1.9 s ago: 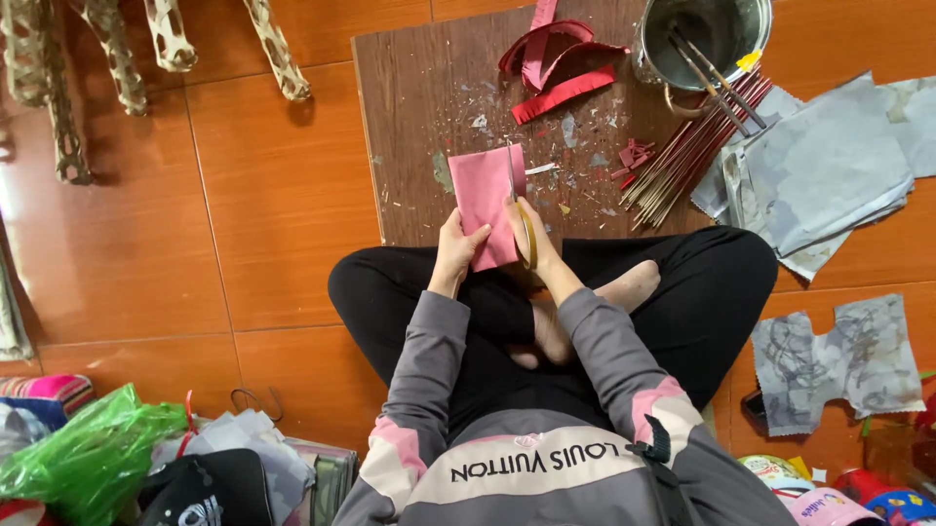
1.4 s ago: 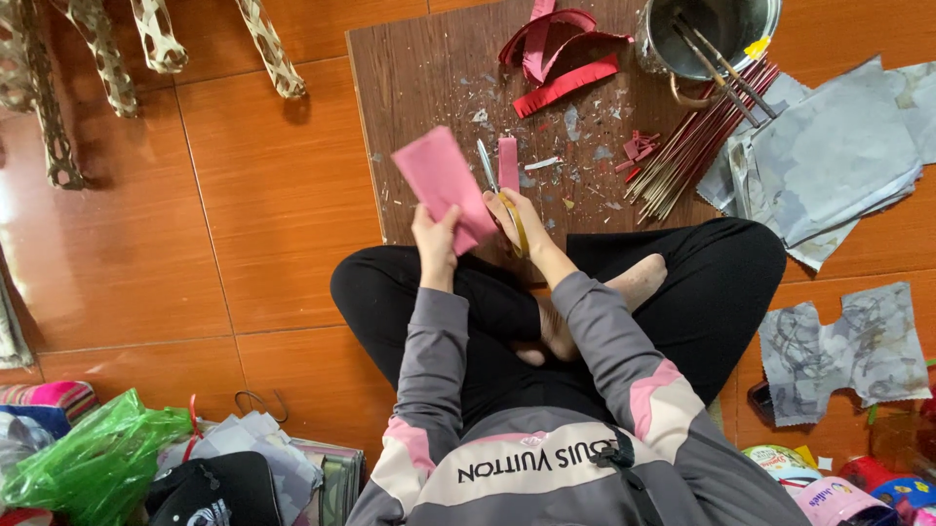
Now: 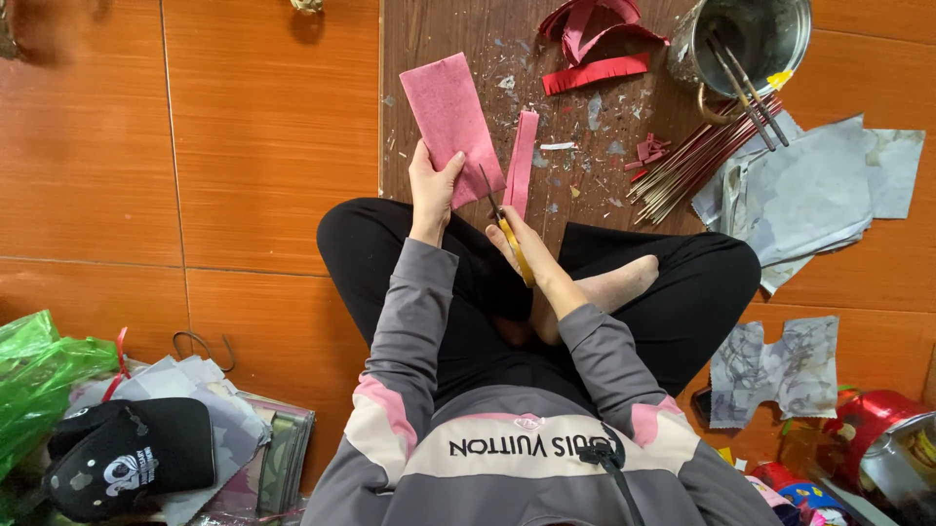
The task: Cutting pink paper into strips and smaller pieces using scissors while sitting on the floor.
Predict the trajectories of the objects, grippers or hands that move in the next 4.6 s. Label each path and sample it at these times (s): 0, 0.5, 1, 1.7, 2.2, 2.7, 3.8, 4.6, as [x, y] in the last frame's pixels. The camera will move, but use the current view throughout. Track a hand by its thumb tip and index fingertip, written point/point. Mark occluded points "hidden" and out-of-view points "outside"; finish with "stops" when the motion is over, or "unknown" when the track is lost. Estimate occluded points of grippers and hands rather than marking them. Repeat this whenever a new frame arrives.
yellow-handled scissors: [502, 222] [503, 219] [505, 212] [515, 208] [515, 206] [519, 188] [604, 215] [606, 214]
folded pink paper sheet: [452, 129] [449, 124] [464, 137] [475, 161] [490, 169] [492, 168] [436, 138] [436, 138]
pink paper strip: hidden hidden hidden hidden hidden hidden [507, 177] [549, 163]
left hand: [463, 152]/[444, 135] [465, 147]/[445, 133] [478, 159]/[463, 148] [481, 146]/[471, 143] [496, 157]/[488, 156] [502, 161]/[494, 159] [512, 140]/[503, 109] [566, 135]/[571, 134]
right hand: [484, 227]/[489, 214] [487, 221]/[498, 228] [487, 213]/[492, 215] [496, 214]/[506, 205] [496, 203]/[501, 211] [499, 179]/[504, 175] [589, 214]/[583, 224] [591, 212]/[583, 206]

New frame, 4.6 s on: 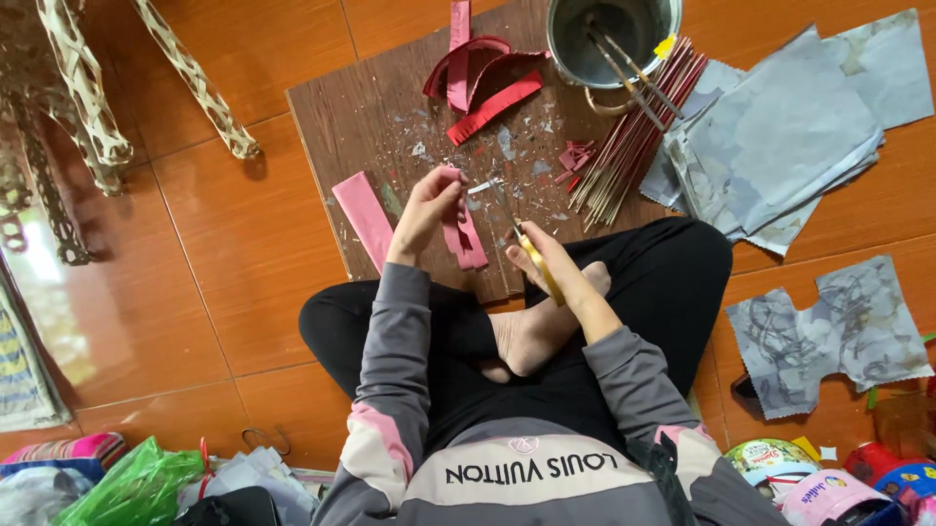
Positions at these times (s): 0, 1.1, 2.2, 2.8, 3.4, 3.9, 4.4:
yellow-handled scissors: [524, 240] [552, 218] [539, 236] [533, 263] [521, 264] stops
pink paper strip: [453, 212] [482, 206] [460, 230] [447, 259] [468, 248] [483, 244] [492, 235]
left hand: [459, 182]/[465, 180] [538, 186]/[536, 201] [521, 200]/[519, 219] [513, 232]/[511, 250] [503, 240]/[500, 253] stops
right hand: [502, 245]/[504, 238] [532, 224]/[538, 217] [524, 245]/[519, 236] [516, 275]/[510, 270] [500, 279]/[499, 262] [492, 273]/[494, 263] [499, 277]/[496, 268]

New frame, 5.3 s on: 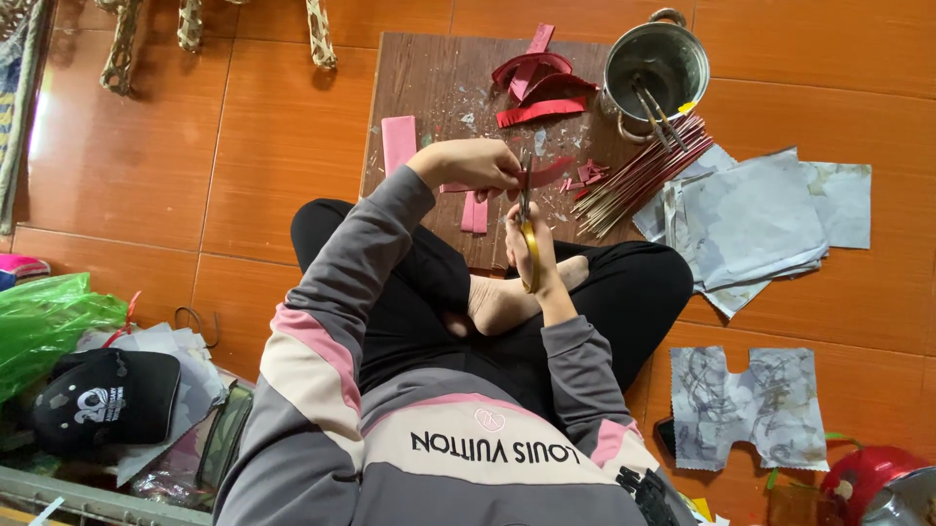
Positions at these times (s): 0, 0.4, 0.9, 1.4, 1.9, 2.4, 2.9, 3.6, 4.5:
pink paper strip: [524, 178] [525, 180] [529, 179] [531, 177] [526, 181] [533, 179] [536, 181] [530, 170] [545, 180]
left hand: [520, 184]/[516, 198] [518, 186]/[513, 201] [517, 186]/[512, 200] [518, 185]/[512, 202] [516, 185]/[511, 200] [522, 184]/[517, 197] [522, 184]/[521, 197] [522, 180]/[520, 189] [533, 179]/[533, 182]

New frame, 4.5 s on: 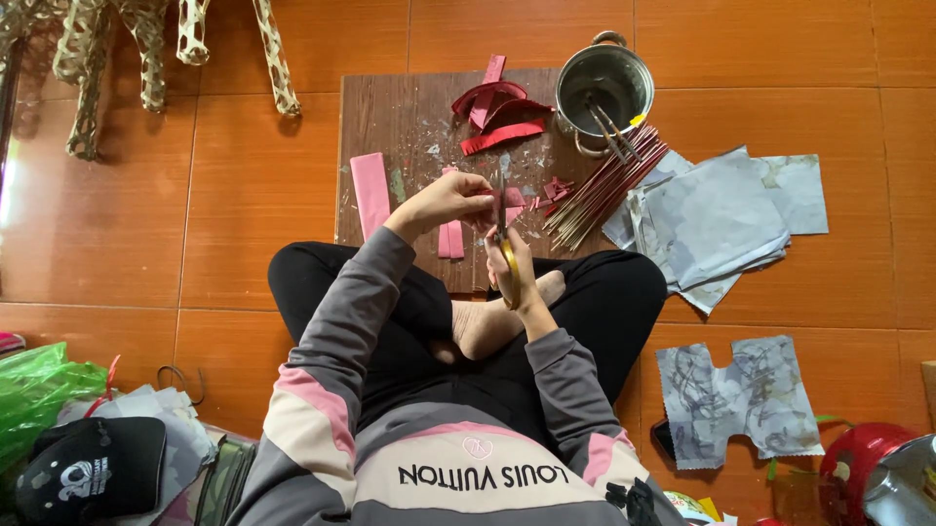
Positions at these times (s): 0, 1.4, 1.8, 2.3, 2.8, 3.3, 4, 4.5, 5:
yellow-handled scissors: [503, 238] [501, 239] [499, 199] [506, 155] [559, 203] [547, 214] [522, 216] [537, 228] [550, 216]
pink paper strip: [450, 234] [450, 234] [450, 234] [450, 234] [450, 234] [460, 211] [475, 202] [465, 208] [492, 191]
pink paper strip: [510, 200] [511, 192] [502, 159] [494, 56] stops
left hand: [497, 202]/[497, 204] [501, 194]/[495, 192] [491, 155]/[488, 153] [479, 124]/[475, 128] [482, 171]/[473, 160] [463, 189]/[440, 178] [481, 157]/[497, 163] [530, 189]/[523, 205] [540, 177]/[540, 187]
right hand: [486, 237]/[486, 236] [484, 239]/[484, 238] [489, 202]/[491, 203] [488, 169]/[500, 160] [543, 203]/[541, 209] [525, 216]/[533, 211] [508, 221]/[507, 205] [521, 226]/[521, 222] [537, 220]/[534, 222]

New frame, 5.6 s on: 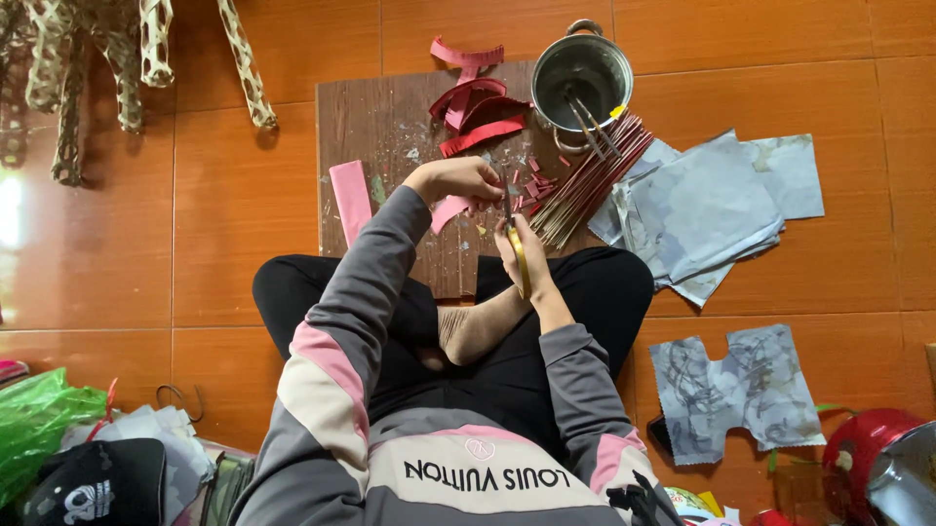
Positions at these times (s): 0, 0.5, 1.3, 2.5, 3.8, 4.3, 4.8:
pink paper strip: [453, 206] [446, 206] [442, 201] [449, 204] [456, 204] [462, 205] [475, 203]
left hand: [503, 195]/[501, 206] [501, 198]/[498, 207] [497, 198]/[496, 209] [499, 202]/[493, 217] [497, 200]/[492, 215] [494, 203]/[490, 218] [493, 207]/[488, 224]

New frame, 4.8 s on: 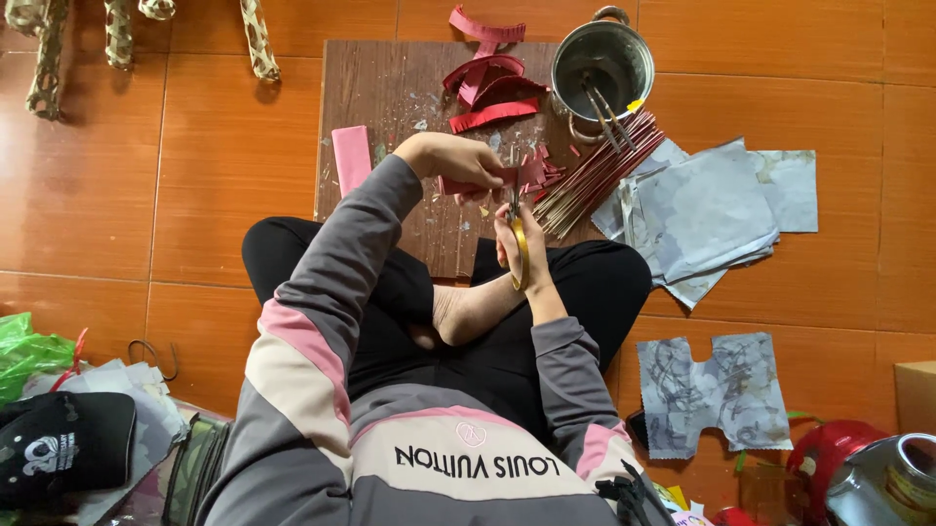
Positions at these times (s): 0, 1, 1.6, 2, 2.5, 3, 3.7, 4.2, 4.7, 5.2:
yellow-handled scissors: [516, 218] [520, 220] [513, 220] [510, 223] [505, 222] [506, 225] [497, 229] [492, 230] [492, 237] [483, 223]
pink paper strip: [490, 181] [514, 177] [509, 178] [499, 181] [500, 177] [507, 174] [502, 185] [499, 182] [498, 188] [473, 185]
left hand: [505, 189]/[497, 205] [512, 187]/[508, 201] [505, 180]/[499, 199] [500, 183]/[495, 202] [495, 177]/[489, 199] [496, 178]/[494, 193] [488, 189]/[485, 177] [485, 189]/[483, 174] [478, 189]/[480, 176] [475, 179]/[476, 165]
right hand: [495, 222]/[495, 218] [502, 210]/[497, 214] [498, 231]/[493, 209] [497, 220]/[494, 221] [492, 236]/[488, 211] [489, 228]/[489, 223] [480, 232]/[479, 226] [477, 237]/[475, 229] [474, 244]/[475, 221] [468, 230]/[470, 221]

